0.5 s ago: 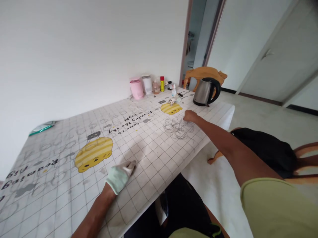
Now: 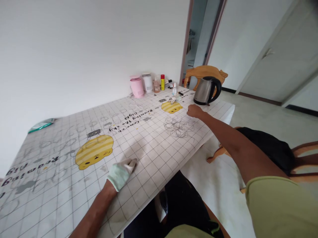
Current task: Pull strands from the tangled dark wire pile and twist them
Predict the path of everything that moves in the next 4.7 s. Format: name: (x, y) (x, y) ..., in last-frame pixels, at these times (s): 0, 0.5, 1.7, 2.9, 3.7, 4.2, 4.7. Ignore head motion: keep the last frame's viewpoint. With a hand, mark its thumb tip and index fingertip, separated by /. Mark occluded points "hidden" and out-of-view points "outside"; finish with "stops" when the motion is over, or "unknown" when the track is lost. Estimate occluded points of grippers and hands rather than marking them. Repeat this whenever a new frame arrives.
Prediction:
thin wire strand: hidden (185, 112) (185, 120) (124, 132) (123, 143) (121, 146) (122, 148)
left hand: (135, 165)/(136, 162) (133, 164)/(135, 163) (167, 126)/(165, 126) (114, 140)/(118, 136) (120, 143)/(124, 141) (119, 144)/(123, 146) (121, 147)/(124, 151)
right hand: (188, 114)/(188, 111) (184, 110)/(185, 112) (187, 116)/(188, 117) (123, 129)/(130, 136) (121, 142)/(131, 144) (120, 146)/(128, 148) (120, 145)/(122, 143)

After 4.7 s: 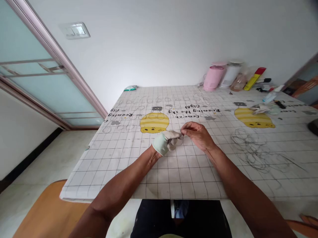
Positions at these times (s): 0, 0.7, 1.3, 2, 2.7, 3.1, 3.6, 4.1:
thin wire strand: (181, 136) (183, 140) (184, 135) (185, 136) (181, 136) (180, 133) (176, 129) (176, 129)
left hand: (181, 134)/(181, 138) (183, 140)/(182, 144) (183, 138)/(183, 142) (182, 136)/(182, 140) (182, 136)/(182, 139) (181, 135)/(181, 139) (175, 129)/(177, 129) (173, 133)/(176, 130)
right hand: (182, 131)/(182, 130) (190, 127)/(186, 128) (189, 125)/(190, 125) (192, 124)/(187, 120) (181, 131)/(181, 130) (181, 129)/(179, 129) (179, 131)/(176, 129) (182, 133)/(176, 130)

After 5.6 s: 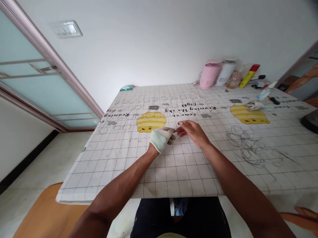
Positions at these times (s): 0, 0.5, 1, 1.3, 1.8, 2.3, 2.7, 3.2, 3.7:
thin wire strand: (176, 130) (173, 130) (172, 129) (169, 129) (170, 129) (180, 128) (154, 126) (152, 126) (161, 130)
left hand: (173, 130)/(176, 132) (170, 128)/(172, 130) (166, 124)/(169, 124) (163, 122)/(165, 123) (163, 120)/(165, 124) (202, 186)/(190, 187) (199, 181)/(192, 183) (198, 176)/(201, 174) (198, 178)/(196, 178)
right hand: (179, 123)/(178, 127) (175, 130)/(172, 131) (176, 132)/(173, 134) (176, 133)/(172, 134) (176, 133)/(173, 135) (181, 129)/(178, 128) (155, 126)/(154, 127) (152, 126)/(151, 127) (162, 130)/(162, 131)

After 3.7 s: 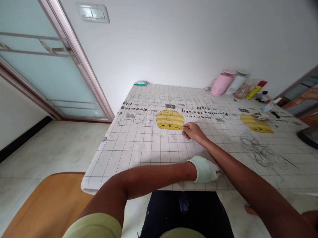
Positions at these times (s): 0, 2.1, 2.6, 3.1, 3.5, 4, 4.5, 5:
thin wire strand: hidden hidden (303, 159) (314, 150) (304, 152) (312, 143) (220, 139) (203, 134)
left hand: (222, 176)/(217, 176) (216, 164)/(213, 167) unknown
right hand: (184, 129)/(184, 129) (297, 159)/(299, 159) (303, 154)/(309, 157) outside/(317, 146) (306, 152)/(304, 150) (315, 142)/(312, 141) (227, 139)/(225, 134) (211, 133)/(209, 134)

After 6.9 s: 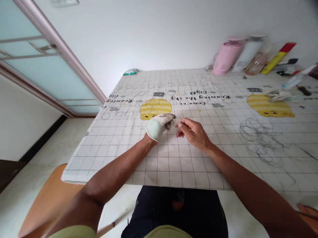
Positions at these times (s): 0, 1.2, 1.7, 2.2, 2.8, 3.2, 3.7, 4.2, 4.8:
thin wire strand: (176, 124) (183, 137) (179, 130) (179, 123) (181, 128) (181, 124) (184, 121) (184, 122) (187, 123)
left hand: (174, 115)/(175, 117) (182, 147)/(179, 148) (180, 127)/(175, 130) (175, 120)/(178, 118) (179, 126)/(182, 125) (181, 121)/(181, 120) (179, 122)/(182, 122) (179, 123)/(183, 124) (192, 130)/(193, 127)
right hand: (180, 123)/(180, 129) (186, 123)/(187, 131) (179, 130)/(181, 129) (184, 127)/(180, 129) (181, 130)/(186, 139) (182, 125)/(184, 133) (186, 121)/(187, 130) (184, 123)/(184, 121) (187, 119)/(186, 119)

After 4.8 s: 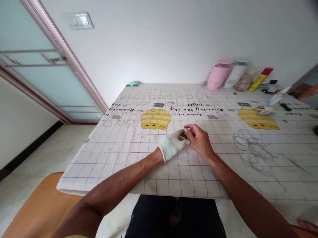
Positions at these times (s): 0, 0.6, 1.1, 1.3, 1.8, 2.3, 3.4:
left hand: (190, 139)/(191, 137) (176, 125)/(178, 129) (180, 129)/(182, 131) (178, 129)/(180, 129) (177, 131)/(174, 140) (180, 134)/(183, 134) (179, 135)/(178, 140)
right hand: (186, 129)/(184, 129) (188, 128)/(185, 134) (190, 128)/(187, 134) (189, 130)/(190, 138) (184, 134)/(186, 141) (187, 132)/(188, 139) (187, 134)/(185, 131)

